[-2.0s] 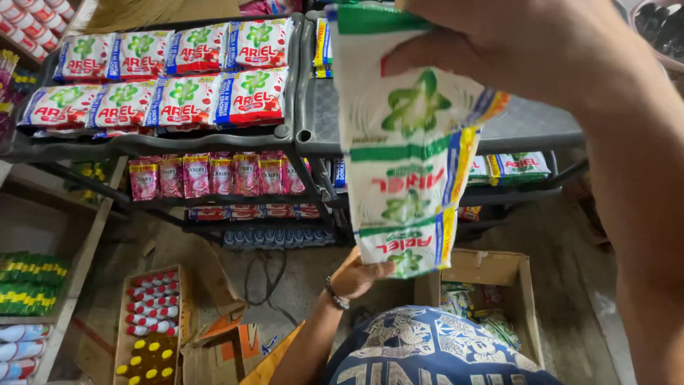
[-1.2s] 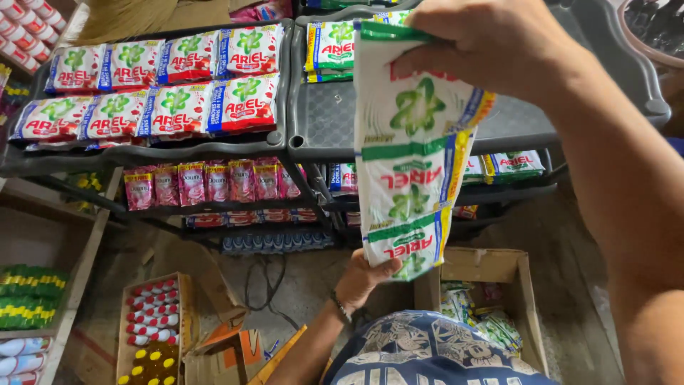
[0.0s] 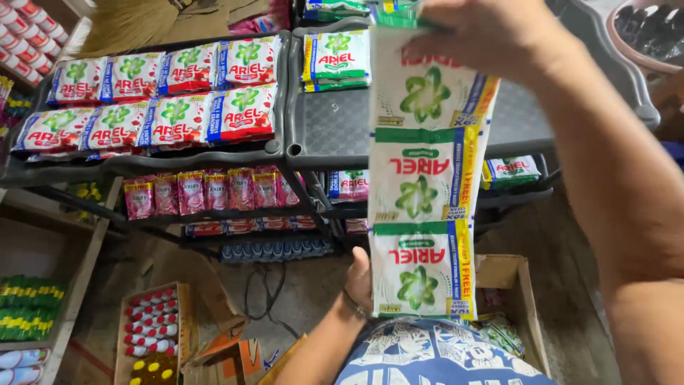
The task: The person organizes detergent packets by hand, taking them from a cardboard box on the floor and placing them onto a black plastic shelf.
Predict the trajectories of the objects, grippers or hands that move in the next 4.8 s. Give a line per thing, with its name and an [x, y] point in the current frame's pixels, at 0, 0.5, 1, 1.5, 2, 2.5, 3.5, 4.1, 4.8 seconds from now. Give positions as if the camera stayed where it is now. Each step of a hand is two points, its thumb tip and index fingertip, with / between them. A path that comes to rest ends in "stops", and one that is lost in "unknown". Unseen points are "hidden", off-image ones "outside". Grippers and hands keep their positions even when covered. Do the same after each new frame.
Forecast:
green and white Ariel detergent sachet strip: [425, 171] [419, 198] [410, 260] [416, 257] [404, 253] [405, 251] [394, 261] [403, 276] [394, 255]
left hand: [359, 252]/[418, 235] [387, 240]/[418, 234] [355, 223]/[382, 208] [366, 256]/[387, 238] [364, 252]/[389, 241] [382, 261]/[380, 235] [381, 262]/[373, 244] [399, 278]/[383, 247] [385, 259]/[369, 240]
right hand: [413, 50]/[424, 39] [407, 113]/[426, 101] [419, 342]/[405, 326] [401, 188]/[394, 180] [428, 252]/[440, 209] [429, 273]/[449, 211] [429, 258]/[433, 215] [410, 241]/[411, 244] [435, 235]/[431, 243]

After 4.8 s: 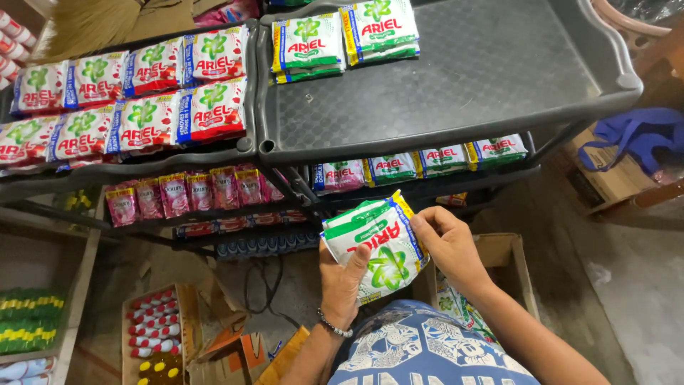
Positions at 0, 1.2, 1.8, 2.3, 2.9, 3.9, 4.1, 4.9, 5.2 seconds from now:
left hand: [366, 251]/[351, 232] [365, 244]/[355, 234] [337, 236]/[350, 228] [330, 224]/[353, 219] [386, 254]/[352, 214] [383, 246]/[359, 224] [377, 244]/[359, 224] [385, 239]/[365, 231] [364, 228]/[355, 226]
right hand: [417, 222]/[414, 231] [389, 221]/[405, 216] [442, 202]/[388, 225] [413, 231]/[410, 211] [420, 221]/[414, 217] [412, 240]/[407, 216] [413, 238]/[408, 220] [406, 223]/[408, 222] [406, 223]/[408, 218]

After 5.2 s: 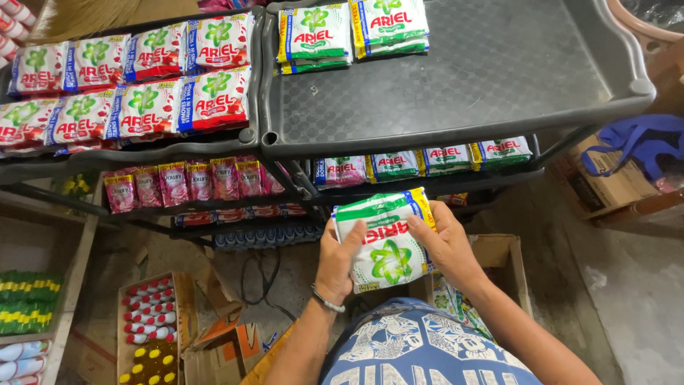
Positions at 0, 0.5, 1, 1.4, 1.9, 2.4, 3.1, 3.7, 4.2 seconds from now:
green and white Ariel detergent sachet strip: [385, 240] [389, 248] [383, 236] [388, 244] [385, 249] [386, 245] [386, 253] [391, 253] [393, 256]
left hand: [366, 220]/[357, 218] [359, 215]/[359, 215] [333, 206]/[344, 213] [321, 222]/[346, 222] [353, 244]/[360, 225] [361, 250]/[361, 222] [369, 243]/[371, 229] [383, 247]/[369, 220] [390, 252]/[372, 228]
right hand: [409, 216]/[410, 212] [412, 208]/[409, 211] [450, 190]/[397, 205] [405, 250]/[407, 202] [378, 217]/[383, 200] [400, 217]/[418, 189] [385, 235]/[402, 193] [391, 248]/[415, 199] [411, 215]/[409, 204]

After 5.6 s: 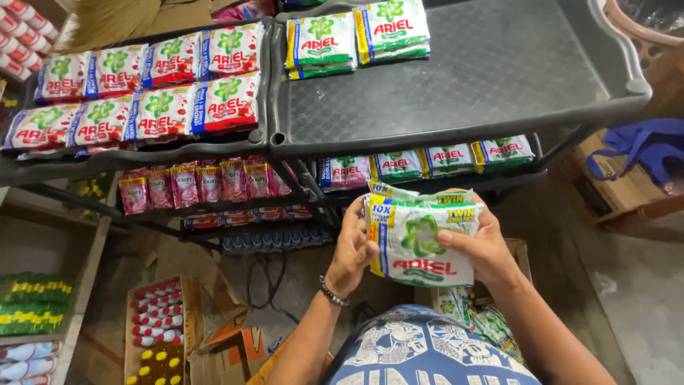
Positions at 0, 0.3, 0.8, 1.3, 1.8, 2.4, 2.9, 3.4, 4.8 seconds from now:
green and white Ariel detergent sachet strip: [422, 237] [422, 241] [423, 249] [422, 252] [416, 250] [412, 255] [412, 251] [414, 253] [410, 276]
left hand: [376, 247]/[369, 194] [393, 250]/[364, 189] [398, 249]/[395, 222] [395, 235]/[394, 228] [390, 233]/[382, 211] [388, 230]/[374, 222] [398, 242]/[376, 210] [378, 240]/[354, 202] [385, 278]/[351, 222]
right hand: [441, 236]/[446, 200] [443, 241]/[445, 198] [434, 255]/[431, 210] [434, 249]/[434, 209] [424, 234]/[433, 218] [422, 236]/[428, 222] [423, 234]/[428, 219] [430, 236]/[434, 220] [435, 268]/[434, 230]

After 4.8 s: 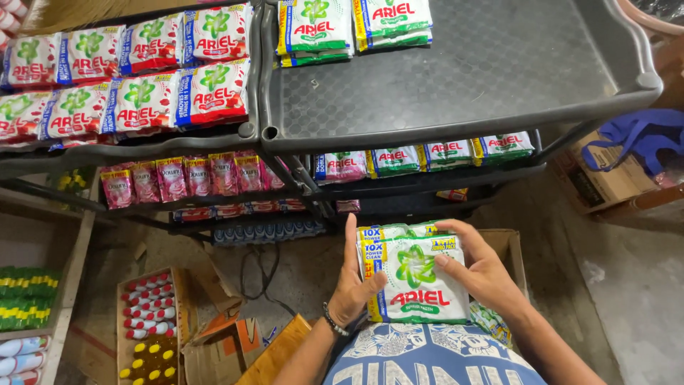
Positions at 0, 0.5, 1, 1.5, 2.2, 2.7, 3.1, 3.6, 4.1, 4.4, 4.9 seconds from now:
green and white Ariel detergent sachet strip: [414, 274] [415, 275] [414, 270] [414, 273] [414, 247] [411, 248] [418, 253] [420, 253] [416, 258] stops
left hand: [388, 278]/[353, 218] [379, 274]/[379, 239] [380, 243]/[376, 242] [375, 236]/[378, 232] [379, 234]/[388, 235] [387, 242]/[377, 235] [386, 234]/[386, 235] [382, 229]/[387, 232] [385, 227]/[385, 237] [380, 225]/[383, 239] [402, 240]/[383, 230]
right hand: [439, 265]/[438, 226] [439, 266]/[434, 249] [440, 234]/[429, 236] [442, 226]/[430, 225] [433, 235]/[441, 208] [426, 246]/[437, 208] [447, 221]/[439, 221] [451, 216]/[445, 219] [445, 225]/[437, 222] stops

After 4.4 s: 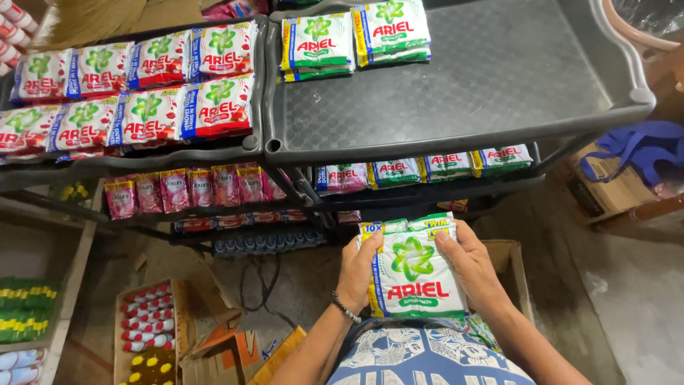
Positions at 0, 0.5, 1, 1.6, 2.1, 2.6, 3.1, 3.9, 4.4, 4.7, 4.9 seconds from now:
green and white Ariel detergent sachet strip: [414, 266] [412, 266] [408, 264] [407, 269] [405, 264] [385, 221] [393, 127] [471, 86] [506, 55] [505, 28] [494, 7]
left hand: [378, 233]/[381, 247] [399, 248]/[381, 238] [384, 240]/[376, 238] [379, 235]/[376, 245] [385, 247]/[381, 243] [369, 223]/[353, 195] [372, 136]/[356, 122] [467, 110]/[433, 91] [491, 45]/[476, 60] [492, 13]/[473, 31] [479, 4]/[456, 13]
right hand: [441, 233]/[433, 230] [441, 232]/[433, 227] [424, 249]/[435, 219] [434, 236]/[428, 234] [425, 238]/[427, 234] [397, 233]/[413, 203] [427, 101]/[423, 110] [494, 97]/[501, 60] [525, 34]/[523, 44] [520, 11]/[525, 19] outside

